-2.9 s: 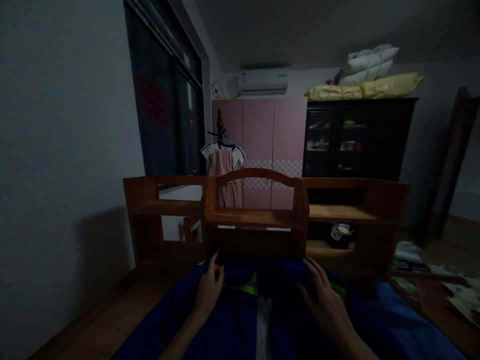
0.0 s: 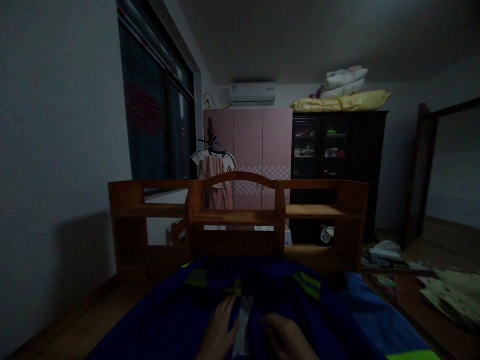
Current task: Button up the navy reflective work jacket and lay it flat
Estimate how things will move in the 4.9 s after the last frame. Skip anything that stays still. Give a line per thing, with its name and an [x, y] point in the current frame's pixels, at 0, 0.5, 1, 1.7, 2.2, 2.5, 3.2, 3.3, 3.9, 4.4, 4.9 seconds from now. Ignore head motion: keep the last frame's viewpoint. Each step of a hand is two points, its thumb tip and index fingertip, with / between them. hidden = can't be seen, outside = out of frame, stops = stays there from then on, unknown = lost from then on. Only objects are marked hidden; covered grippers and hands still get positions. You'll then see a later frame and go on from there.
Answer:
right hand: [273, 333]/[259, 323] [278, 333]/[266, 329] [276, 334]/[266, 334] [276, 335]/[265, 336] [276, 337]/[264, 302] [269, 351]/[259, 325] outside/[257, 329] outside/[257, 329] [263, 356]/[256, 329] stops

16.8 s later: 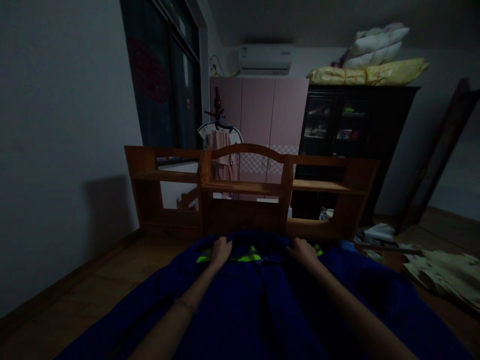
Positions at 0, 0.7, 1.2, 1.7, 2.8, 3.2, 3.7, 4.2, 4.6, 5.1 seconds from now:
navy reflective work jacket: [261, 302] [258, 298] [258, 303] [258, 289] [265, 301] [266, 300] [269, 299] [267, 300] stops
left hand: [232, 241]/[233, 242] [256, 256]/[257, 254] [261, 256]/[261, 258] [260, 254]/[261, 256] [256, 262]/[258, 258] [258, 259]/[261, 256] [267, 250]/[265, 248] [264, 255]/[264, 252] [264, 255]/[263, 252] [264, 260]/[263, 256]
right hand: [284, 245]/[292, 247] [268, 266]/[267, 257] [270, 270]/[265, 263] [271, 261]/[265, 260] [274, 253]/[270, 250] [271, 256]/[267, 254] [274, 254]/[270, 250] [273, 256]/[268, 255] [270, 258]/[263, 254] [270, 257]/[268, 257]

